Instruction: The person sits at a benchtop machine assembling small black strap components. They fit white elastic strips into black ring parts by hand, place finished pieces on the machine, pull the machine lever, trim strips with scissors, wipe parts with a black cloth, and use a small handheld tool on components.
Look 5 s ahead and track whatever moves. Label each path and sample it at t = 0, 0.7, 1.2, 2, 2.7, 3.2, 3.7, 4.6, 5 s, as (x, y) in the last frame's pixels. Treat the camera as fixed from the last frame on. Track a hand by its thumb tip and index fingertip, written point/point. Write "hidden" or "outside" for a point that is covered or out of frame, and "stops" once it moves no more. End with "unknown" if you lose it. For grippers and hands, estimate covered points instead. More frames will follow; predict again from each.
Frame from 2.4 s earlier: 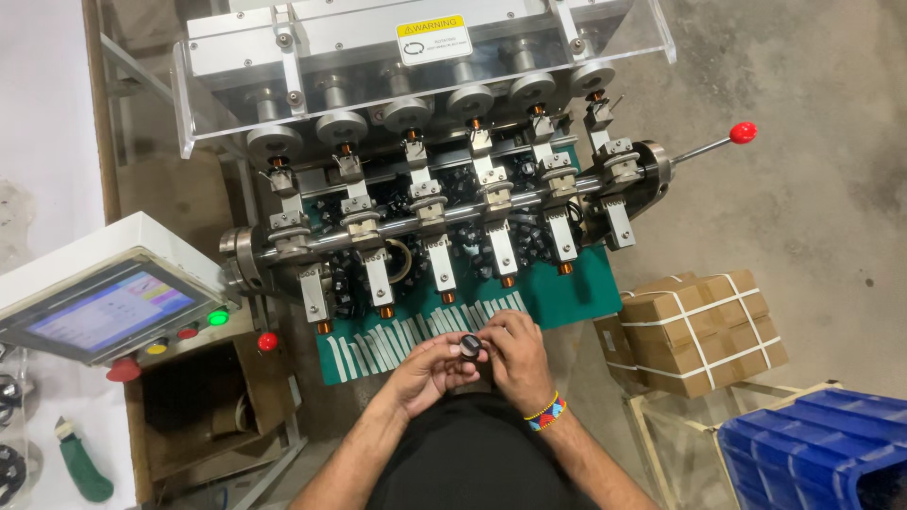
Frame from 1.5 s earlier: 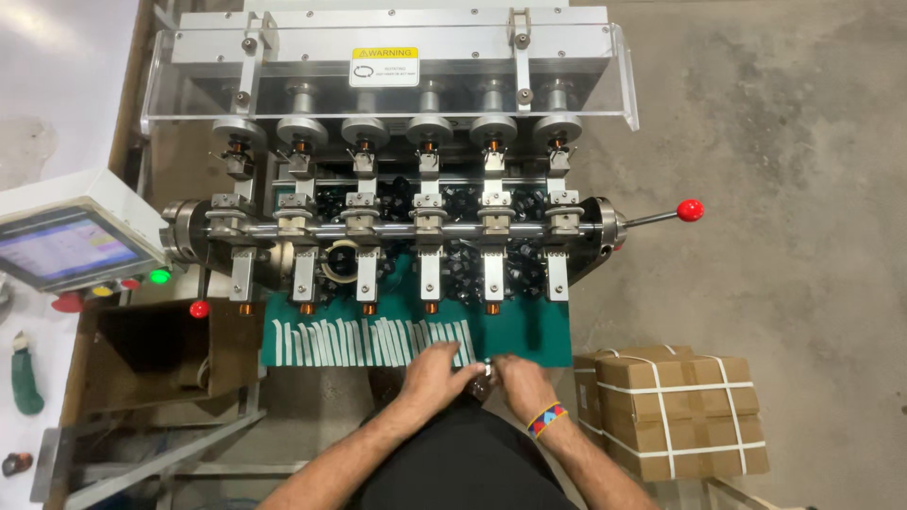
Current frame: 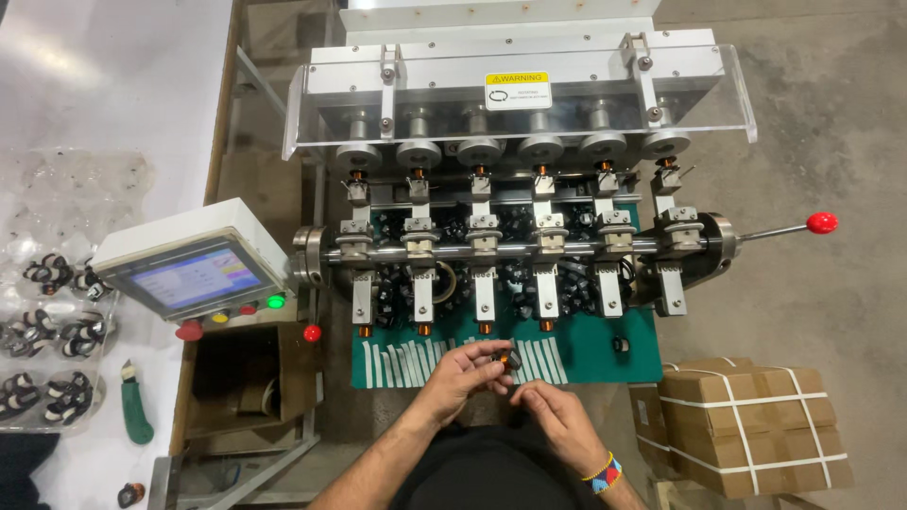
black bobbin with copper coil: (506, 361) (545, 356) (525, 383) (509, 368) (521, 388) (574, 383) (606, 348) stops
black bobbin with copper coil: (547, 324) (547, 324) (547, 324) (547, 324) (547, 324) (547, 324) (547, 324) (517, 379) (518, 361)
white tape strip: hidden hidden (559, 359) (526, 384) (526, 386) (575, 383) hidden hidden hidden
left hand: (496, 366)/(507, 346) (540, 365)/(541, 346) (534, 396)/(523, 373) (515, 381)/(516, 358) (515, 408)/(522, 348) (577, 385)/(568, 379) (531, 325)/(525, 319) (510, 395)/(525, 366) (508, 366)/(518, 352)
right hand: (528, 393)/(519, 405) (540, 398)/(538, 417) (543, 334)/(542, 329) (537, 410)/(530, 415) (534, 386)/(528, 379) (583, 390)/(583, 376) (593, 364)/(595, 352) (525, 360)/(523, 395) (539, 390)/(536, 403)

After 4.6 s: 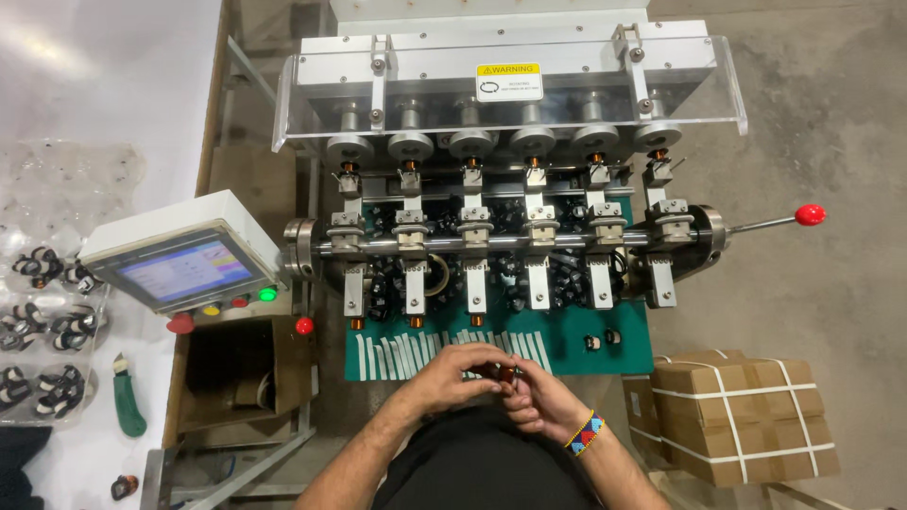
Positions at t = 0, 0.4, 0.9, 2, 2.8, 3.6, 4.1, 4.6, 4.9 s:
black bobbin with copper coil: (506, 374) (507, 357) (528, 339) (512, 369) (505, 365) (564, 372) (573, 395) (593, 354) (608, 351)
white tape strip: (543, 351) (543, 351) (543, 351) (543, 351) (519, 386) (564, 368) hidden hidden hidden
left hand: (499, 390)/(514, 361) (497, 361)/(509, 347) (518, 344)/(518, 328) (510, 380)/(501, 359) (508, 378)/(512, 352) (556, 391)/(556, 332) (561, 386)/(543, 373) (454, 314)/(447, 307) (479, 332)/(484, 330)
right hand: (516, 355)/(513, 389) (529, 385)/(526, 397) (559, 387)/(551, 395) (541, 337)/(538, 325) (523, 395)/(523, 387) (575, 364)/(567, 356) (578, 397)/(581, 383) (577, 358)/(586, 350) (490, 333)/(486, 319)

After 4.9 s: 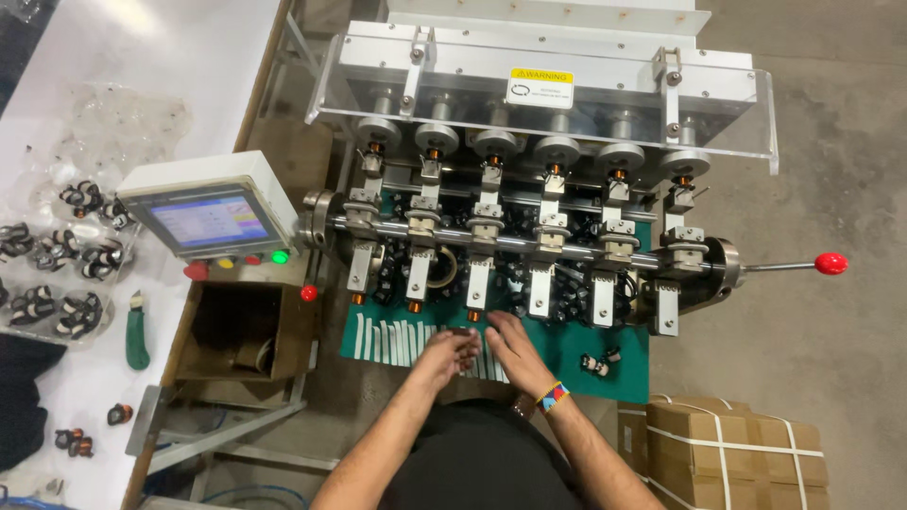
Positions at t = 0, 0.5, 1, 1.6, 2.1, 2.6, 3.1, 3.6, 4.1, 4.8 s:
black bobbin with copper coil: (473, 316) (471, 376) (490, 382) (510, 351) (484, 369) (487, 366) (490, 375) (514, 371) (563, 386) (581, 362)
white tape strip: hidden (528, 358) (528, 358) (528, 358) (519, 366) (500, 379) (496, 376) (520, 374) hidden hidden
left hand: (475, 326)/(481, 326) (465, 393)/(481, 365) (482, 379)/(496, 366) (506, 363)/(501, 346) (488, 383)/(479, 353) (489, 381)/(498, 355) (476, 367)/(494, 369) (508, 386)/(522, 340) (508, 353)/(487, 335) (423, 316)/(424, 320)
right hand: (486, 328)/(485, 314) (495, 362)/(488, 399) (513, 372)/(511, 374) (530, 383)/(516, 389) (513, 371)/(513, 368) (501, 399)/(504, 390) (506, 379)/(506, 368) (528, 369)/(527, 365) (556, 387)/(559, 375) (442, 342)/(446, 320)

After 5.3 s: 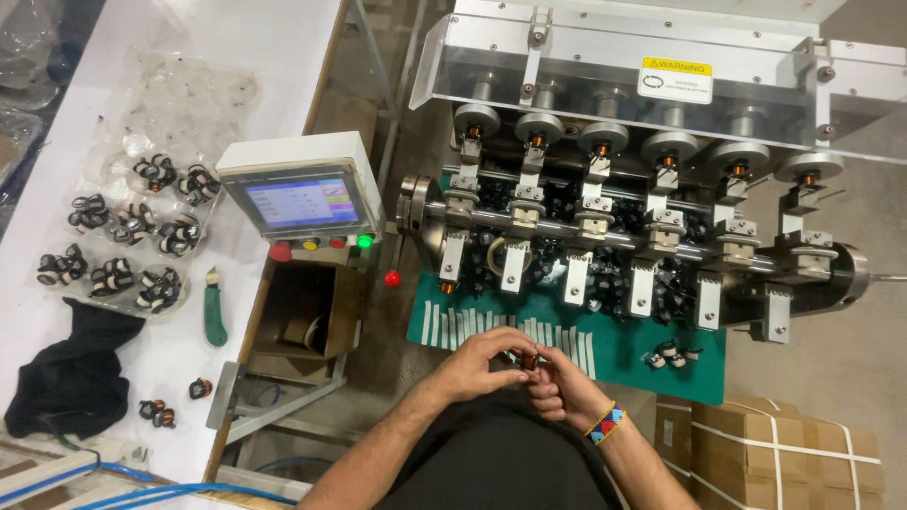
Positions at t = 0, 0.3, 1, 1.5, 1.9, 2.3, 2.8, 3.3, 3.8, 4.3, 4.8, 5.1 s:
black bobbin with copper coil: (527, 361) (558, 343) (621, 352) (552, 357) (553, 347) (543, 355) (603, 364) (640, 370) (590, 373) (562, 362) (643, 361) (644, 359)
white tape strip: hidden hidden hidden (597, 359) (597, 359) (589, 356) (606, 389) (634, 371) (590, 371) hidden hidden hidden
left hand: (523, 375)/(532, 349) (552, 354)/(558, 327) (603, 360)/(599, 341) (547, 365)/(540, 343) (552, 360)/(550, 333) (541, 369)/(542, 340) (595, 375)/(609, 346) (607, 365)/(612, 358) (578, 387)/(588, 338) (563, 373)/(565, 360) (465, 259)/(446, 233) (409, 275)/(410, 271)
right hand: (540, 343)/(539, 377) (578, 357)/(561, 384) (612, 390)/(607, 409) (584, 331)/(582, 327) (599, 336)/(604, 314) (586, 338)/(586, 334) (605, 365)/(607, 335) (655, 373)/(655, 369) (614, 354)/(606, 350) (583, 393)/(573, 355) (632, 357)/(642, 346) (572, 358)/(578, 335)

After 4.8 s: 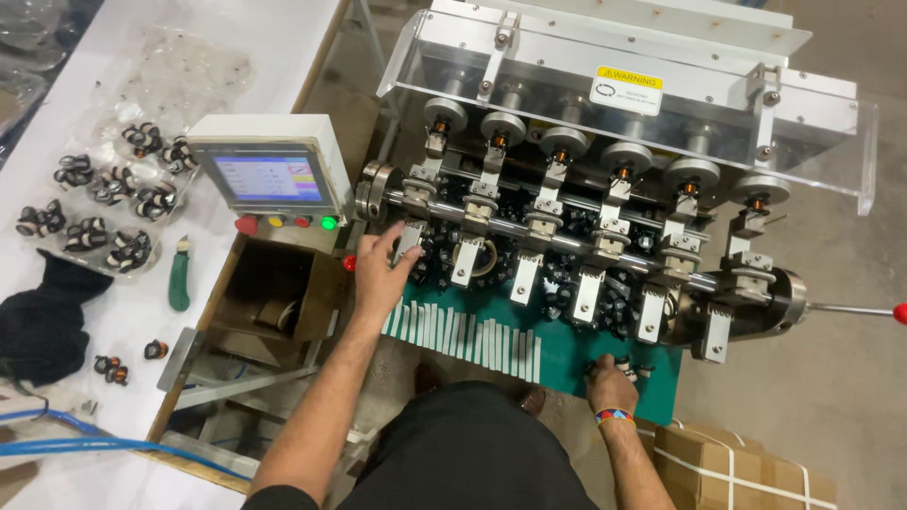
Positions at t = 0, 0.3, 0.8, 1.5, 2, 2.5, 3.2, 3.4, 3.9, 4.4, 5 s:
black bobbin with copper coil: (402, 275) (402, 275) (398, 325) (484, 322) (544, 342) (489, 355) (499, 357) (489, 343) (516, 369) (575, 396) (630, 405)
white tape strip: hidden hidden (539, 361) (539, 361) (539, 361) (539, 361) (502, 396) (496, 370) (510, 366) (562, 395) hidden
left hand: (420, 247)/(405, 219) (366, 257)/(369, 254) (405, 314)/(410, 310) (476, 326)/(487, 313) (529, 353)/(532, 333) (488, 366)/(484, 340) (494, 377)/(511, 353) (484, 363)/(494, 338) (506, 371)/(524, 356) (552, 406)/(567, 351) (576, 363)/(574, 311)
right hand: (585, 365)/(596, 355) (521, 357)/(530, 336) (402, 265)/(388, 280) (500, 368)/(492, 383) (524, 378)/(519, 403) (536, 335)/(536, 324) (517, 367)/(535, 345) (498, 387)/(493, 394) (533, 355)/(538, 344) (576, 389)/(575, 382) (612, 398)/(625, 392)

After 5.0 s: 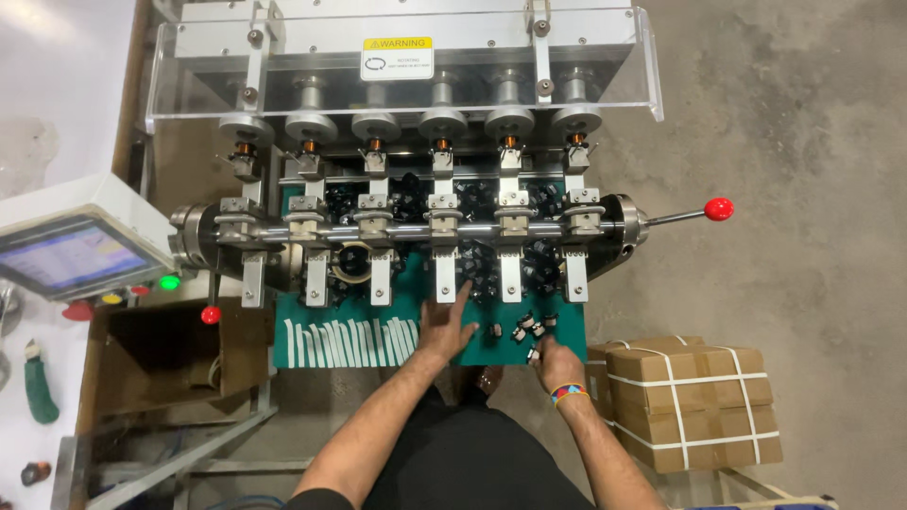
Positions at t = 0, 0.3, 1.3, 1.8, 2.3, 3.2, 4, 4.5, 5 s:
handful of empty black bobbins: hidden hidden hidden (442, 351) (445, 364) (476, 359) (474, 350) (443, 353) (454, 338)
empty black bobbin: hidden hidden hidden hidden (485, 342) (567, 305) (578, 305) stops
empty black bobbin: hidden hidden hidden hidden hidden hidden (493, 337) (513, 303) (511, 303)
left hand: (482, 329)/(469, 279) (480, 299)/(485, 253) (477, 318)/(487, 285) (454, 316)/(479, 327) (472, 335)/(483, 345) (499, 360)/(493, 346) (486, 359)/(490, 329) (468, 356)/(464, 332) (456, 350)/(451, 321)
right hand: (527, 350)/(537, 340) (523, 378)/(533, 366) (495, 435)/(497, 429) (472, 347)/(481, 341) (489, 344)/(490, 330) (558, 302)/(552, 300) (500, 337)/(484, 333) (519, 302)/(509, 303) (473, 335)/(468, 328)

